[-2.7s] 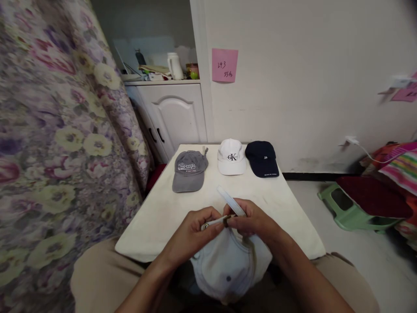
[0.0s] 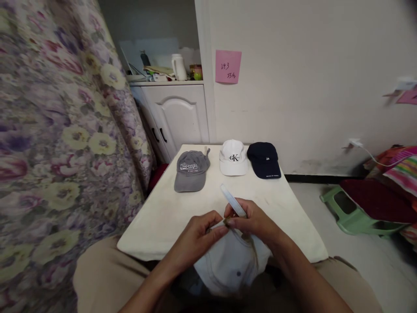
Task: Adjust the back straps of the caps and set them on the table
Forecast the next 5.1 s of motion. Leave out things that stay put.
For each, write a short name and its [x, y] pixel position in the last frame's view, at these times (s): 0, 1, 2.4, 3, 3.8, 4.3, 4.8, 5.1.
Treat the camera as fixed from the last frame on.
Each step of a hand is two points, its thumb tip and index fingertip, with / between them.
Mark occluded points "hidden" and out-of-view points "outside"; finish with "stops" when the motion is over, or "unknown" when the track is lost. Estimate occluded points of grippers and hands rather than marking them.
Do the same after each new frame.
light blue baseball cap: [231, 260] [214, 243] [199, 238] [200, 233] [213, 238] [209, 237] stops
left hand: [227, 225]/[222, 234] [192, 204]/[191, 210] [177, 196]/[176, 202] [172, 194]/[171, 199] [209, 214]/[207, 221] stops
right hand: [226, 223]/[228, 217] [231, 234]/[219, 213] [231, 276]/[206, 236] [226, 240]/[211, 230] [239, 260]/[233, 253] [227, 247]/[218, 241] [224, 239]/[214, 232] [224, 235]/[213, 224]

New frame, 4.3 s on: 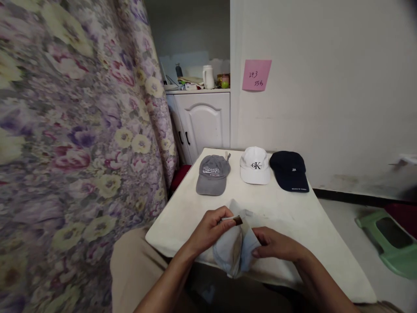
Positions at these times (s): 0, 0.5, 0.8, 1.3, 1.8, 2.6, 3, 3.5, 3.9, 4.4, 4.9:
light blue baseball cap: [236, 243] [237, 242] [238, 242] [241, 240] [247, 244] [249, 251] [252, 250] [256, 249] [256, 253] [255, 254] [255, 251]
left hand: [236, 220]/[232, 227] [235, 220]/[232, 227] [235, 219]/[231, 226] [232, 215]/[228, 222] [230, 212]/[226, 219] [241, 225]/[236, 231] [242, 223]/[238, 230] [246, 224]/[243, 233] [251, 226]/[250, 235] [253, 231]/[249, 235] [245, 228]/[243, 234]
right hand: [256, 258]/[244, 250] [251, 248]/[239, 239] [251, 245]/[238, 230] [256, 237]/[245, 222] [282, 262]/[261, 251] [278, 255]/[264, 254] [267, 230]/[261, 227] [267, 213]/[262, 223] [254, 230]/[256, 230] [252, 226]/[256, 231] [259, 215]/[258, 224]

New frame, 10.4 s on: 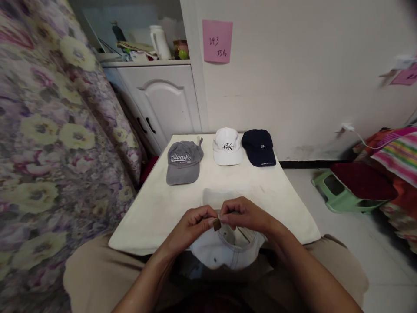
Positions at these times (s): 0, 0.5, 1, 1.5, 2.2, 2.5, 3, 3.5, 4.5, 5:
left hand: [217, 219]/[216, 226] [216, 218]/[215, 225] [217, 217]/[214, 223] [216, 216]/[213, 223] [217, 219]/[212, 227] [220, 223]/[214, 229] [220, 224]/[211, 233] [219, 223]/[211, 232] [214, 224]/[208, 230] [216, 226]/[209, 234]
right hand: [222, 221]/[224, 225] [223, 223]/[225, 226] [225, 222]/[228, 224] [225, 221]/[227, 225] [224, 224]/[226, 227] [221, 225]/[225, 228] [223, 227]/[226, 230] [225, 228]/[228, 230] [234, 232]/[233, 233] [228, 232]/[226, 235]

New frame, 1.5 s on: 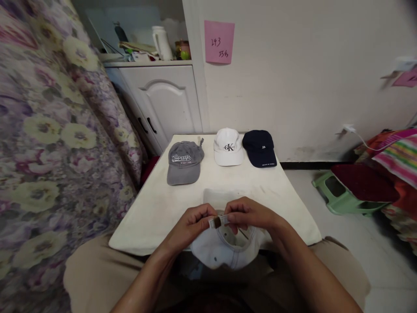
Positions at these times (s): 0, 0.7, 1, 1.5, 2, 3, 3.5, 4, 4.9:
left hand: [218, 217]/[215, 224] [218, 220]/[214, 227] [221, 223]/[215, 230] [221, 225]/[212, 234] [220, 224]/[212, 233] [215, 224]/[210, 231] [217, 227]/[210, 235] [219, 227]/[212, 236] [219, 232]/[212, 237]
right hand: [226, 222]/[228, 226] [225, 225]/[227, 227] [223, 226]/[226, 229] [225, 228]/[227, 231] [226, 229]/[230, 231] [235, 233]/[234, 234] [229, 233]/[227, 236] [226, 233]/[227, 236] [231, 232]/[231, 237]

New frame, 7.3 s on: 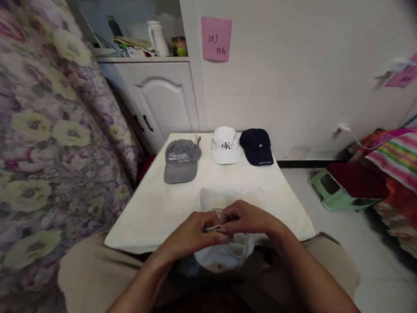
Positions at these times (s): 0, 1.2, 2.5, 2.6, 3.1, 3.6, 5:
left hand: [226, 237]/[224, 236] [214, 216]/[219, 229] [205, 204]/[212, 229] [212, 218]/[214, 230] [218, 224]/[212, 231] [219, 224]/[210, 232] [222, 225]/[214, 233]
right hand: [220, 233]/[226, 235] [226, 223]/[226, 225] [221, 220]/[227, 218] [222, 220]/[228, 217] [223, 223]/[224, 223] [223, 227]/[226, 227] [220, 230]/[223, 227]

